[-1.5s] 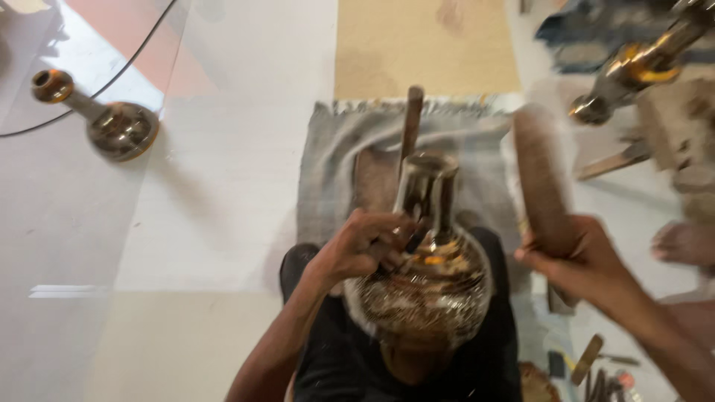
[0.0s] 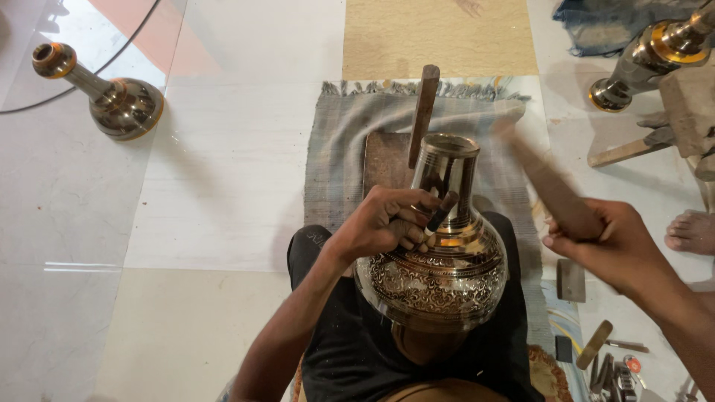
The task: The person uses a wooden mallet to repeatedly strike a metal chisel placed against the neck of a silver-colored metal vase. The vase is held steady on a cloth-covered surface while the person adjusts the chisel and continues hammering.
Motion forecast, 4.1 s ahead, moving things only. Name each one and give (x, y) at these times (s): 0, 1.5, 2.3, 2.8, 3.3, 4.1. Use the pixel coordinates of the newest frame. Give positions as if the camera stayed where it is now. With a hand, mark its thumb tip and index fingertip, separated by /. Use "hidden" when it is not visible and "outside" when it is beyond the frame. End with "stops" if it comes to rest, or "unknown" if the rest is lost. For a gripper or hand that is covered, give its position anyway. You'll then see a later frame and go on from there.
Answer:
wooden mallet stick: (552, 188) (521, 178) (531, 126) (476, 194) (499, 182) (522, 157)
small dark metal chisel: (440, 214) (425, 215) (435, 211) (433, 220) (436, 221) (445, 204)
left hand: (420, 223)/(443, 205) (402, 229)/(428, 203) (411, 222)/(438, 198) (411, 226)/(442, 202) (416, 225)/(443, 204) (425, 217)/(449, 189)
right hand: (543, 240)/(547, 231) (524, 268)/(518, 223) (525, 227)/(527, 202) (548, 265)/(536, 234) (539, 247)/(549, 228) (527, 234)/(529, 212)

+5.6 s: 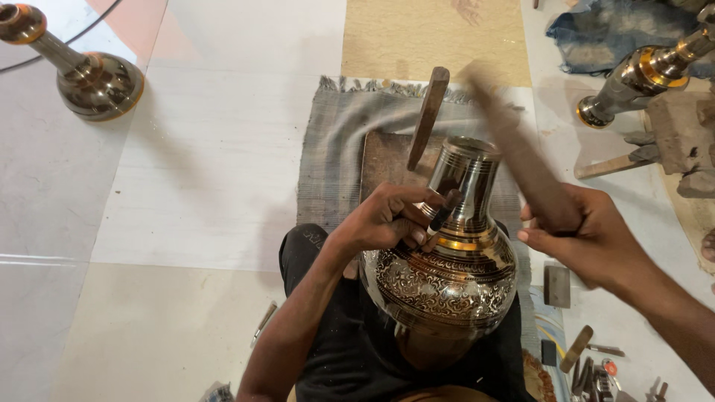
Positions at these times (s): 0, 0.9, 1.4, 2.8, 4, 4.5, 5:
wooden mallet stick: (523, 154) (550, 152) (472, 204) (476, 192) (516, 156) (490, 190) (497, 186)
left hand: (416, 226)/(444, 204) (415, 231)/(449, 212) (402, 232)/(451, 214) (412, 230)/(443, 207) (407, 228)/(443, 210) (400, 224)/(446, 210) (425, 228)/(450, 207)
right hand: (522, 233)/(530, 218) (514, 230)/(527, 220) (520, 266)/(516, 246) (516, 247)/(513, 222) (508, 231)/(510, 218) (522, 249)/(529, 230) (525, 248)/(531, 226)

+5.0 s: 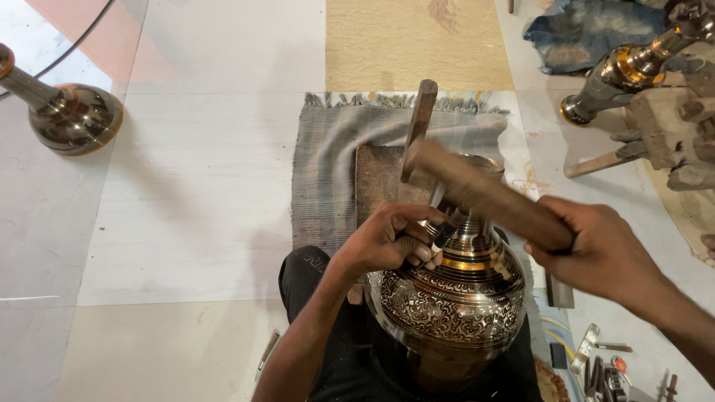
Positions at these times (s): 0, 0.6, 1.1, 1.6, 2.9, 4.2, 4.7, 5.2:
wooden mallet stick: (493, 195) (561, 254) (476, 285) (483, 294) (573, 267) (471, 192) (487, 167) (473, 197)
small dark metal chisel: (444, 234) (278, 282) (254, 297) (255, 277) (416, 224) (429, 222) (430, 230) (429, 233)
left hand: (425, 244)/(449, 221) (298, 290)/(283, 278) (261, 304)/(259, 295) (266, 292)/(258, 279) (396, 236)/(421, 206) (410, 234)/(434, 207) (395, 241)/(434, 215) (399, 245)/(437, 219)
right hand: (526, 256)/(530, 234) (518, 282)/(525, 274) (460, 308)/(459, 300) (467, 308)/(462, 304) (529, 337)/(527, 313) (529, 268)/(524, 236) (529, 251)/(538, 217) (534, 273)/(531, 240)

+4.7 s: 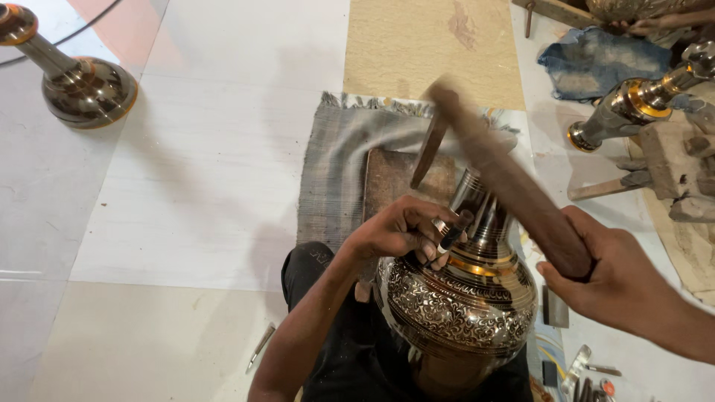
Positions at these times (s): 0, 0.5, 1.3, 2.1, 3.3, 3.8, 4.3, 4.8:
wooden mallet stick: (512, 182) (494, 209) (535, 166) (542, 149) (501, 167) (472, 201) (477, 199) (605, 182)
small dark metal chisel: (451, 236) (450, 239) (459, 230) (446, 229) (440, 233) (441, 233) (446, 234) (404, 198)
left hand: (415, 244)/(458, 222) (419, 248)/(460, 226) (438, 241)/(461, 228) (422, 240)/(452, 214) (405, 240)/(443, 220) (421, 241)/(446, 217) (426, 245)/(451, 220) (409, 227)/(412, 194)
right hand: (545, 264)/(556, 233) (547, 285)/(546, 254) (551, 264)/(555, 230) (541, 265)/(541, 224) (525, 259)/(533, 233) (531, 273)/(524, 244) (524, 278)/(516, 243) (528, 271)/(535, 258)

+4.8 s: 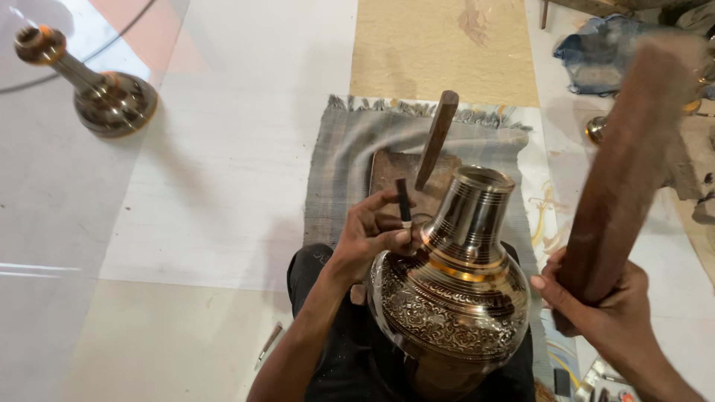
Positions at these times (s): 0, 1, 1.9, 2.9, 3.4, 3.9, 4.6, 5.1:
wooden mallet stick: (620, 184) (514, 244) (542, 236) (555, 254) (528, 246) (532, 245) (532, 250) (516, 257)
small dark metal chisel: (403, 205) (482, 234) (476, 241) (475, 240) (473, 236) (473, 241) (468, 244) (462, 244)
left hand: (407, 234)/(412, 201) (460, 263)/(481, 231) (447, 268)/(472, 236) (450, 267)/(469, 232) (442, 264)/(466, 231) (439, 263)/(471, 230) (428, 265)/(464, 231) (424, 267)/(459, 231)
right hand: (536, 279)/(546, 265) (527, 295)/(530, 239) (553, 295)/(556, 239) (545, 292)/(558, 236) (542, 299)/(539, 242) (540, 300)/(552, 250) (541, 298)/(550, 252) (533, 307)/(533, 253)

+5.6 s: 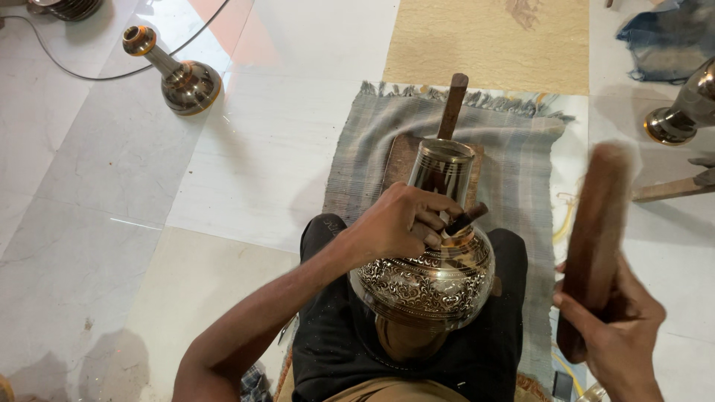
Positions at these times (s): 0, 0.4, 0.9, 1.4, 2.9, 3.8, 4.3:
wooden mallet stick: (592, 251) (595, 247) (545, 256) (548, 253) (567, 264) (613, 258) (591, 263)
left hand: (419, 242)/(457, 211) (419, 240)/(456, 212) (419, 241)/(456, 215) (418, 237)/(459, 216) (429, 238)/(463, 220) (433, 236)/(465, 216) (435, 236)/(468, 219)
right hand: (564, 297)/(596, 241) (563, 297)/(596, 243) (556, 312)/(564, 254) (560, 310)/(564, 257) (569, 314)/(586, 267) (574, 303)/(605, 256) (589, 317)/(608, 261)

